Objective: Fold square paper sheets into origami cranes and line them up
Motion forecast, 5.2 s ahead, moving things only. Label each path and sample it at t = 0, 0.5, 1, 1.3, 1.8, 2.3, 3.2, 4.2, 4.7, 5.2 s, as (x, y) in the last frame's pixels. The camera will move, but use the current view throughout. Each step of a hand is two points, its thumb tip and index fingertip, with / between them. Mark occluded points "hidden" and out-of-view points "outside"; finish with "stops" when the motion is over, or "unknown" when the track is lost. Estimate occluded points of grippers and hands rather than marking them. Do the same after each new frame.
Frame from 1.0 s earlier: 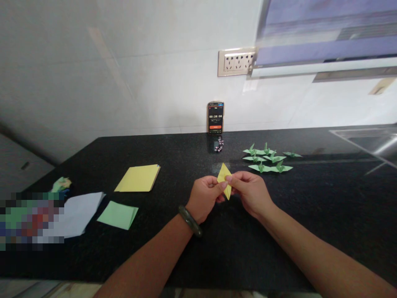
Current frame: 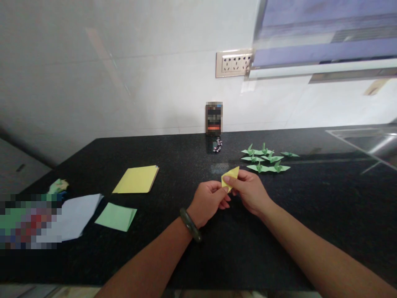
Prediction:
left hand: (229, 187)/(232, 195) (232, 187)/(233, 196) (230, 188)/(232, 195) (231, 188)/(232, 197) (229, 188)/(228, 197) (230, 194)/(229, 185) (228, 182)/(226, 177) (228, 187)/(223, 170) stops
right hand: (225, 178)/(224, 180) (223, 178)/(225, 180) (227, 175)/(224, 180) (236, 164)/(226, 178) (233, 168)/(235, 183) (230, 172)/(233, 188) (229, 179)/(222, 172) (230, 177)/(234, 171) (228, 179)/(225, 177) (229, 180)/(225, 177)

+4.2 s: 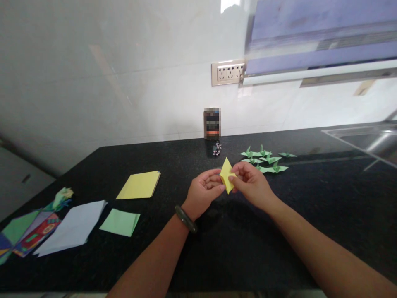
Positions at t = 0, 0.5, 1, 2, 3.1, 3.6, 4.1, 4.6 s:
folded yellow origami paper: (228, 175) (226, 178) (225, 178) (225, 178) (221, 184) stops
left hand: (227, 188)/(222, 172) (226, 188)/(222, 173) (225, 188)/(222, 174) (224, 187)/(222, 174) (222, 186)/(223, 180) (224, 186)/(223, 182) (224, 183)/(221, 177) (219, 178)/(221, 176)
right hand: (229, 178)/(232, 173) (228, 181)/(225, 178) (228, 181)/(225, 179) (228, 181)/(225, 179) (226, 182)/(220, 177) (225, 184)/(220, 182) (225, 181)/(226, 184) (226, 180)/(226, 186)

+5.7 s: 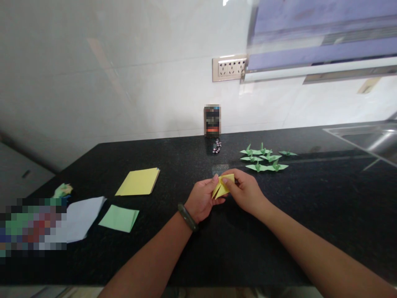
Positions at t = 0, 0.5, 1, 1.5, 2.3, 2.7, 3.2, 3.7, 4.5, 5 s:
left hand: (218, 175)/(226, 182) (219, 176)/(225, 181) (222, 178)/(227, 183) (217, 174)/(223, 182) (217, 176)/(221, 183) (221, 177)/(224, 183) (222, 180)/(222, 185) (225, 183)/(225, 189) (225, 185)/(224, 188) (220, 183)/(221, 188)
right hand: (225, 178)/(222, 178) (227, 178)/(222, 178) (231, 174)/(225, 168) (227, 173)/(226, 173) (220, 181)/(222, 179) (220, 180)/(224, 180) (221, 180)/(221, 178) (221, 184)/(223, 179) (223, 181)/(222, 180) (228, 177)/(223, 176)

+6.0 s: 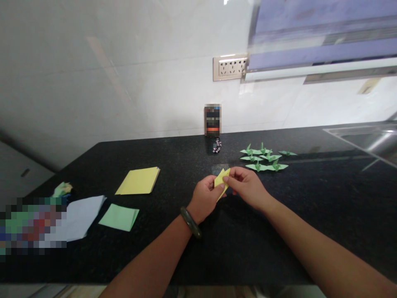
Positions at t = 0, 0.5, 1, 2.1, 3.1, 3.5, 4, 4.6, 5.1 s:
folded yellow origami paper: (221, 179) (221, 184) (219, 190) (221, 191) (221, 192) (223, 193) (219, 192) stops
left hand: (227, 183)/(225, 184) (222, 178)/(222, 176) (220, 178)/(222, 179) (218, 179)/(222, 183) (217, 180)/(221, 183) (220, 182)/(223, 184) (220, 178)/(221, 183) (225, 181)/(224, 183) (228, 183)/(225, 183)

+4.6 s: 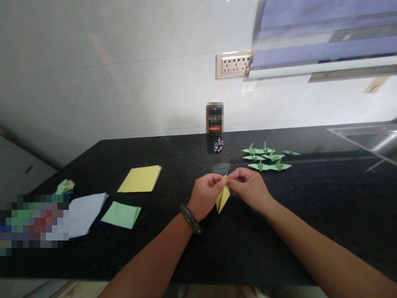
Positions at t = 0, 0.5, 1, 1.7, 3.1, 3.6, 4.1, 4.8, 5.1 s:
folded yellow origami paper: (223, 194) (222, 194) (222, 194) (228, 197) (218, 183) (219, 182) (218, 181) (222, 182) (219, 179)
left hand: (228, 180)/(226, 182) (230, 182)/(228, 182) (230, 184)/(228, 185) (236, 191)/(230, 184) (220, 174)/(217, 181) (216, 170)/(220, 177) (211, 168)/(215, 174) (226, 179)/(223, 181) (229, 181)/(225, 179)
right hand: (225, 180)/(229, 183) (224, 180)/(226, 180) (230, 169)/(229, 179) (224, 180)/(227, 183) (216, 190)/(223, 201) (219, 189)/(225, 199) (220, 187)/(225, 197) (224, 178)/(228, 185) (225, 176)/(228, 181)

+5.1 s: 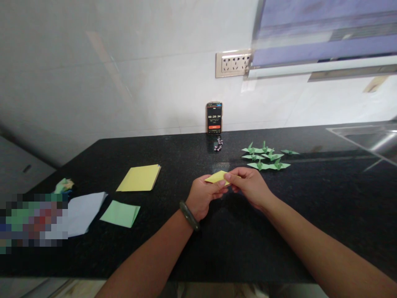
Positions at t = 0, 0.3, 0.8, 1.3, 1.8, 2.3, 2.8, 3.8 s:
left hand: (228, 180)/(224, 178) (230, 185)/(221, 178) (223, 178)/(217, 173) (219, 174)/(219, 173) (216, 174)/(213, 170) (217, 174)/(216, 170) (220, 174)/(223, 176) (227, 179)/(225, 178)
right hand: (224, 175)/(227, 180) (224, 177)/(226, 182) (225, 176)/(226, 180) (225, 178)/(226, 174) (224, 182)/(221, 179) (224, 181)/(220, 183) (225, 182)/(220, 185) (226, 178)/(226, 183)

